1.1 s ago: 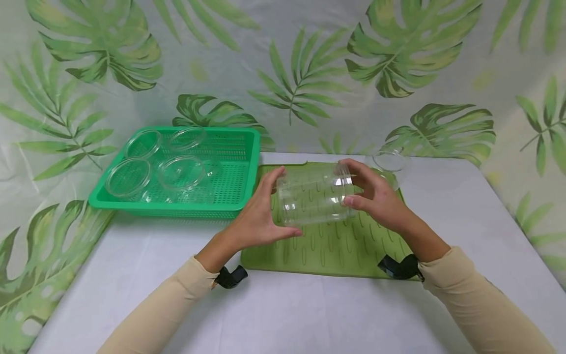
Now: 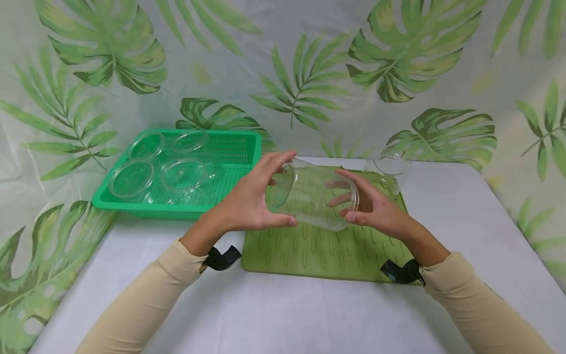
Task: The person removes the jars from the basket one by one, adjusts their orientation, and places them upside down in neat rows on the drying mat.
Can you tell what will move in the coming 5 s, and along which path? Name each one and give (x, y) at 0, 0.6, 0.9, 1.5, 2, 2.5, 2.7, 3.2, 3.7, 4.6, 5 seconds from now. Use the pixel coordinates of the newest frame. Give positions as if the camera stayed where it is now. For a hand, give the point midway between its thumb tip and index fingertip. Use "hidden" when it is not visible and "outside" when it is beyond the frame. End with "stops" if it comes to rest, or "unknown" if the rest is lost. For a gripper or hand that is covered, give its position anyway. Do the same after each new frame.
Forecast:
clear plastic jar: (313, 195) (310, 190) (300, 189) (296, 182) (298, 181) (298, 175) (298, 173) (299, 163) (305, 157) (328, 176) (329, 177)
left hand: (301, 186) (304, 180) (296, 179) (294, 175) (295, 170) (297, 164) (296, 162) (301, 150) (313, 142) (334, 162) (334, 162)
right hand: (341, 191) (342, 198) (353, 220) (414, 246) (420, 257) (418, 255) stops

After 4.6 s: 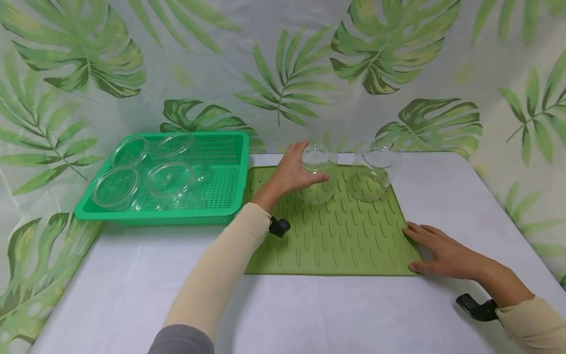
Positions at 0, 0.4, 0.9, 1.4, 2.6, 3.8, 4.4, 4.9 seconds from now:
left hand: (322, 158) (322, 159) (325, 160) (325, 163) (327, 164) (319, 156) (240, 147) (175, 166)

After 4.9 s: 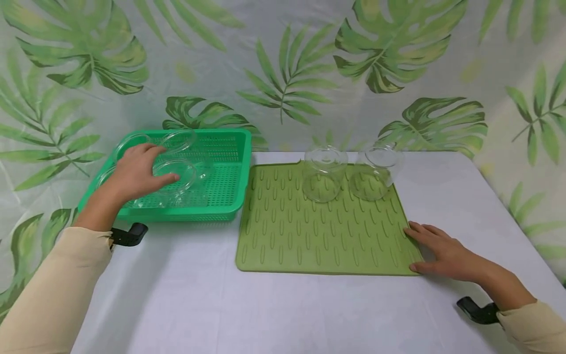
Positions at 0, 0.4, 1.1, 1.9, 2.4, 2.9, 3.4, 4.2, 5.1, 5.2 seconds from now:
clear plastic jar: (179, 185) (179, 185) (179, 185) (179, 184) (176, 179) (178, 162) (205, 158) (287, 188) (284, 200) (283, 200)
left hand: (177, 163) (170, 167) (179, 178) (182, 178) (177, 170) (176, 151) (203, 144) (287, 175) (287, 192) (287, 192)

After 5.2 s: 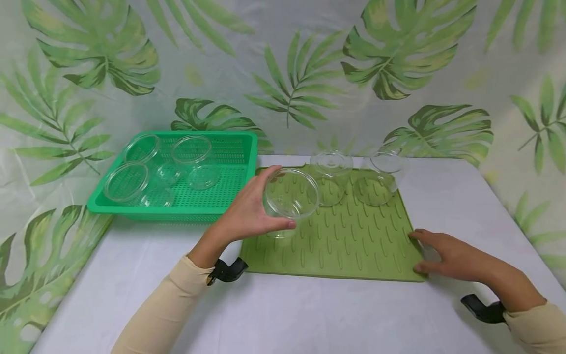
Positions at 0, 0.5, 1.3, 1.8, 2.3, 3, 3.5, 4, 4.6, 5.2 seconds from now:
clear plastic jar: (288, 202) (290, 202) (297, 202) (293, 204) (294, 203) (303, 208) (307, 213) (307, 218) (303, 223) (295, 221)
left hand: (292, 194) (295, 195) (305, 199) (306, 205) (306, 204) (288, 214) (289, 220) (284, 219) (285, 215) (280, 211)
right hand: (412, 250) (389, 224) (304, 190) (299, 198) (299, 195) (329, 194) (337, 200) (337, 210) (330, 223) (327, 223)

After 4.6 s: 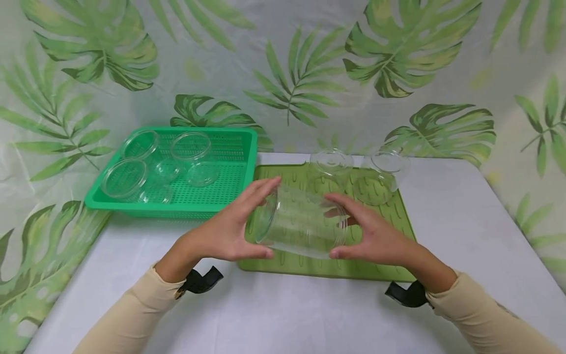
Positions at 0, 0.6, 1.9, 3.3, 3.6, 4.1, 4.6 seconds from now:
clear plastic jar: (302, 222) (293, 220) (258, 179) (281, 175) stops
left hand: (283, 214) (278, 210) (254, 169) (289, 159) stops
right hand: (329, 222) (326, 222) (410, 256) stops

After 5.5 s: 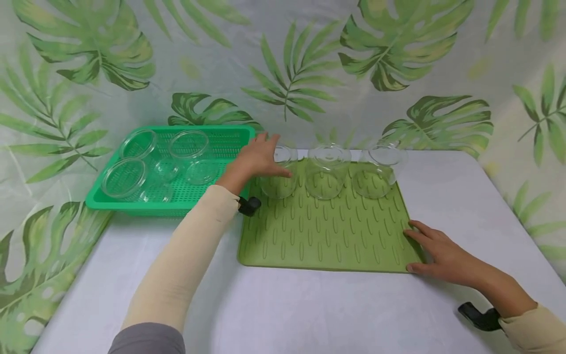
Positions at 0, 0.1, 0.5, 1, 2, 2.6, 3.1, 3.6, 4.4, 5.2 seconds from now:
clear plastic jar: (136, 184) (136, 184) (136, 184) (136, 184) (136, 184) (136, 183) (136, 183) (132, 182) (115, 165) (143, 156)
left hand: (289, 153) (284, 152) (243, 155) (179, 170) (151, 176) (140, 176) (138, 175) (135, 173) (111, 147) (142, 140)

